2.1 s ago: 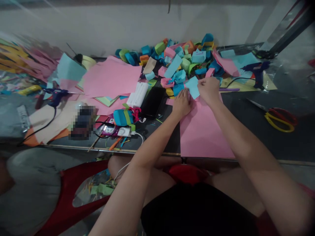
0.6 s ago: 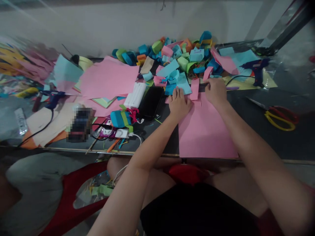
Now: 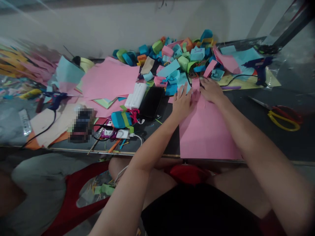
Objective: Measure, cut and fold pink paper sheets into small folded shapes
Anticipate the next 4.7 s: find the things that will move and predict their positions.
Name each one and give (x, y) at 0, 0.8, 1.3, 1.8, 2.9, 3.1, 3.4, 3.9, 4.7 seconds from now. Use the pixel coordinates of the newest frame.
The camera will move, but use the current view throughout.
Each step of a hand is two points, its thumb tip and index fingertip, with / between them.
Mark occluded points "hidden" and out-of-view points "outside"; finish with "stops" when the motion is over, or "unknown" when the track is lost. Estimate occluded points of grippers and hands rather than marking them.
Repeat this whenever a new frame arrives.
pink paper strip: (195, 88) (197, 89) (199, 97) (200, 95) (190, 101) (200, 87) (221, 49) (215, 63) (204, 66)
pink paper strip: (171, 100) (173, 99) (195, 91) (185, 85) (182, 86) (193, 82) (222, 64) (210, 73) (201, 71)
left hand: (194, 101)/(191, 88) (195, 102)/(195, 95) (196, 99)/(195, 102) (184, 83)/(186, 91) (187, 83)/(193, 92) (199, 94)/(198, 92) (205, 105)/(203, 96) (205, 109)/(205, 102) (198, 108)/(203, 110)
right hand: (199, 86)/(197, 80) (204, 88)/(198, 82) (200, 106)/(196, 93) (199, 94)/(199, 95) (189, 107)/(192, 111) (197, 95)/(197, 101) (220, 68)/(215, 69) (225, 61)/(226, 63) (203, 96)/(206, 93)

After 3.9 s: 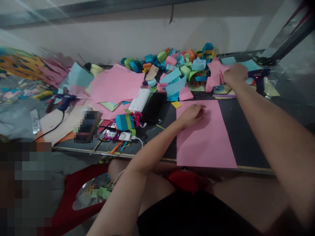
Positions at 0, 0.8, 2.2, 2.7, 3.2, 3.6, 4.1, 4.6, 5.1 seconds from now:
pink paper strip: (216, 73) (205, 76) stops
pink paper strip: (211, 81) (202, 80) stops
white power bank: (140, 101) (140, 101) hidden (131, 111) stops
stack of pink paper sheets: (117, 85) (117, 85) hidden (118, 83) (116, 82) (115, 82) (123, 81) (111, 85) (125, 81)
left hand: (205, 116)/(206, 109) (199, 115)/(204, 116) unknown
right hand: (226, 71)/(227, 73) (203, 103)/(207, 101) (198, 109)/(198, 108) (197, 110)/(197, 108) stops

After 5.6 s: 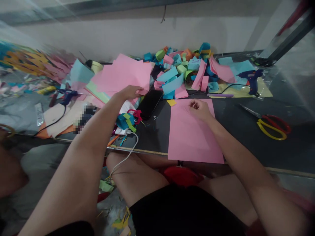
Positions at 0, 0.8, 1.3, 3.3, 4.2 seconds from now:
blue and green folded paper bundle: (127, 122) (127, 122) (127, 122) (165, 46) (162, 45)
magenta paper scrap: (137, 117) (137, 117) (137, 117) (137, 117) (121, 88)
left hand: (142, 95)/(143, 89) (178, 110)/(180, 106) (184, 105)/(186, 104) (161, 40)/(169, 43) (120, 66)/(115, 71)
right hand: (190, 108)/(190, 107) (190, 108)/(190, 107) (195, 100)/(202, 100) (194, 107)/(196, 105) (194, 108)/(195, 105)

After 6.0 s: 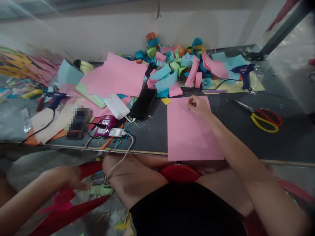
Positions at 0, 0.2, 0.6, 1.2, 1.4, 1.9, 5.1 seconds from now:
large pink paper sheet: (193, 128) (193, 128) (193, 128) (193, 128) (193, 128) (193, 128) (190, 116)
light blue paper strip: (166, 82) (166, 82) (166, 82) (166, 82) (166, 82) (176, 83) (165, 91)
black smartphone: (143, 103) (143, 103) (146, 105) (139, 108) (140, 107) (135, 104) (135, 104)
left hand: (103, 173)/(99, 171) (132, 138)/(126, 141) (154, 103)/(141, 91) (146, 98)/(134, 89) (145, 93)/(137, 85) (177, 86)/(169, 80) (184, 107)/(187, 104)
right hand: (189, 106)/(189, 104) (189, 107)/(189, 104) (188, 108)/(188, 106) (188, 108)/(187, 106) (188, 108)/(187, 106) (187, 107)/(188, 106) (200, 105)/(195, 102)

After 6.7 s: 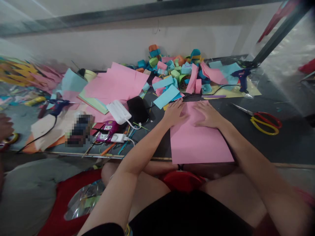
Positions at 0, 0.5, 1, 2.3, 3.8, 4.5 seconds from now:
large pink paper sheet: (199, 131) (196, 132) (196, 132) (194, 137) (204, 145) (204, 142)
clear plastic ruler: hidden (90, 102) hidden (193, 98) (192, 104) (192, 103)
left hand: (187, 114)/(184, 104) (157, 90)/(159, 85) unknown
right hand: (192, 124)/(192, 106) (193, 125)/(191, 106) (192, 126)/(191, 107) (199, 105)/(198, 105) (201, 107)/(201, 101) (205, 105)/(197, 102)

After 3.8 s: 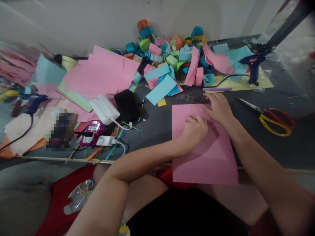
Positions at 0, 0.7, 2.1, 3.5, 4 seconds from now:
large pink paper sheet: (203, 144) (203, 142) (204, 153) (202, 156) (204, 162)
clear plastic ruler: (192, 99) (192, 99) (186, 118) stops
left hand: (197, 124)/(197, 118) (192, 121)/(192, 121) (201, 133)/(200, 137) (204, 129)/(204, 133) (204, 130)/(204, 133)
right hand: (202, 103)/(202, 95) (207, 100)/(197, 97) (191, 120)/(186, 116) stops

